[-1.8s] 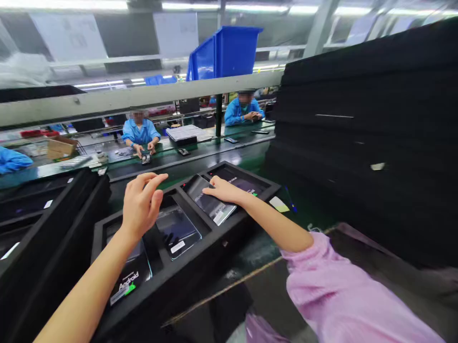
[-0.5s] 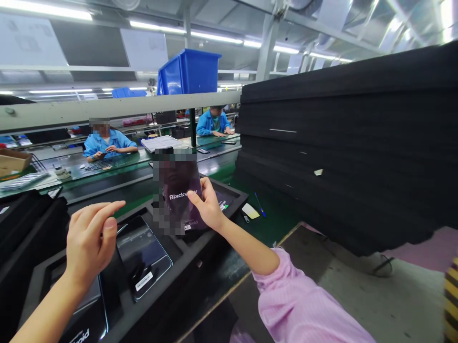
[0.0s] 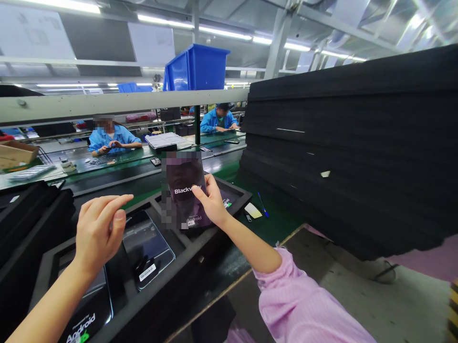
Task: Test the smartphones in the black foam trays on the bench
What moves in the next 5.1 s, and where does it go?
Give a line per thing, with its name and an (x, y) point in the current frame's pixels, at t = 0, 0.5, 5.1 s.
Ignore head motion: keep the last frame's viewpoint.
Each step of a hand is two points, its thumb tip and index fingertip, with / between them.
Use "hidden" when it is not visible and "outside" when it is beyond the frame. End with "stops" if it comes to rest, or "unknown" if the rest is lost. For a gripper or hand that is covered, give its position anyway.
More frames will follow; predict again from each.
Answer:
black smartphone with white label: (187, 190) (185, 193) (186, 209)
right hand: (194, 186)/(202, 187) (192, 187)/(200, 187) (186, 194)/(188, 197)

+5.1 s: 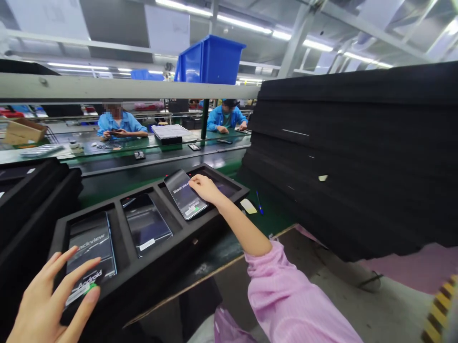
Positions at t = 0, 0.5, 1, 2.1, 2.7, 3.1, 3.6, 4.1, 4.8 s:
right hand: (187, 182)/(189, 185) (199, 180)/(196, 187) (173, 204)/(166, 193) (148, 202)/(158, 211) (146, 205)/(157, 214) (152, 201)/(157, 214) (156, 203)/(159, 215) stops

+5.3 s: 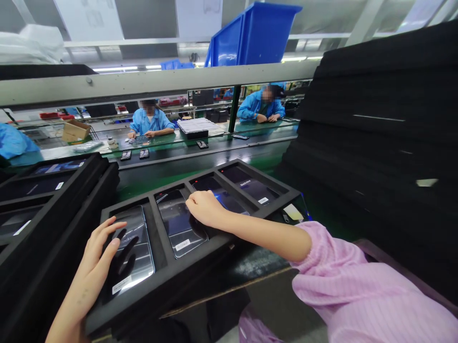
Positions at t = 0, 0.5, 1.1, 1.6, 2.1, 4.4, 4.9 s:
blue-edged smartphone with dark screen: (181, 222) (181, 222) (181, 222) (181, 222) (181, 222) hidden (148, 285)
right hand: (190, 201)/(195, 213) (191, 203)/(195, 213) (191, 203)/(197, 211) (191, 203)/(195, 212) (192, 202)/(196, 212) (216, 272)/(222, 281) (211, 268)/(225, 282)

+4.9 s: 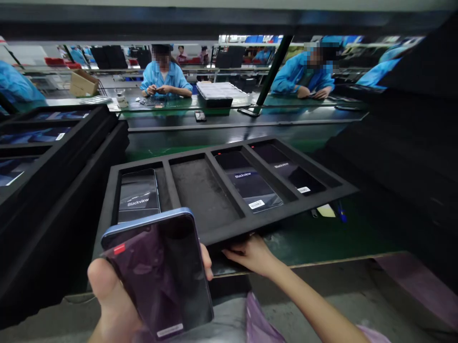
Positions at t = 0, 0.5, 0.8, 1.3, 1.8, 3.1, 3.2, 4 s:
blue-edged smartphone with dark screen: (160, 274) (160, 222) (144, 189) (171, 210) (184, 220) (172, 213) (172, 212) (179, 218)
black foam trays holding phones: (225, 193) (211, 172) (198, 157) stops
blue ballpoint pen: (340, 211) (340, 211) (340, 211) (340, 211) (350, 190) (213, 232) (211, 233) (228, 205)
blue pen cap with yellow band: hidden hidden hidden hidden hidden (200, 232) (199, 233) (204, 221)
yellow label sheet: (325, 211) (325, 211) (325, 211) (325, 211) (325, 211) (214, 225) (211, 225) (216, 232)
left hand: (86, 267)/(188, 240) (120, 217)/(174, 195) (108, 173)/(152, 159) (149, 195)/(178, 185) (173, 200)/(197, 203) (148, 196)/(184, 195) (149, 195)/(184, 194) (160, 199)/(192, 202)
right hand: (222, 248)/(235, 262) (207, 223)/(217, 232) (192, 203)/(196, 206) (314, 185)/(308, 184) (351, 202)/(356, 204) (218, 237)/(217, 223) (216, 242)/(214, 224) (204, 204)/(213, 213)

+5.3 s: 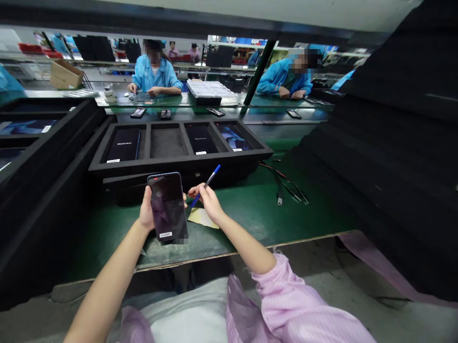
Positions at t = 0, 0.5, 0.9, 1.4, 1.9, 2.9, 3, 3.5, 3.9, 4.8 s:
blue-edged smartphone with dark screen: (167, 207) (164, 206) (162, 206) (165, 206) (155, 193) (156, 166) (156, 160) (157, 136) (161, 137) (170, 141)
blue ballpoint pen: (205, 186) (199, 180) (198, 183) (231, 200) (222, 228) (240, 219) (237, 223) (226, 227) (225, 228) (217, 187)
blue pen cap with yellow band: (195, 202) (199, 208) (202, 212) (206, 218) (206, 218) hidden hidden (234, 201) stops
yellow label sheet: (203, 218) (203, 218) (203, 218) (203, 218) (203, 218) (203, 218) (203, 218) (203, 214) (204, 216) (193, 214)
left hand: (149, 186)/(180, 188) (145, 187)/(177, 189) (144, 187)/(176, 186) (150, 187)/(180, 188) (133, 174)/(172, 172) (136, 130)/(173, 140) (140, 118)/(174, 131) (151, 106)/(171, 119) unknown
right hand: (199, 185)/(196, 193) (196, 188)/(193, 195) (197, 189)/(191, 191) (209, 198)/(206, 201) (214, 219)/(210, 222) (226, 201)/(221, 200) (221, 206)/(214, 205) (212, 219)/(206, 214) (211, 222)/(207, 216) (194, 191)/(198, 202)

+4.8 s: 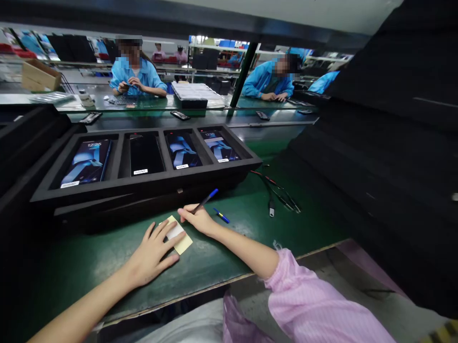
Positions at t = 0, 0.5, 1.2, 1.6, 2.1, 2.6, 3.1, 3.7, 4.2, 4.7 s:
blue ballpoint pen: (201, 205) (196, 204) (191, 205) stops

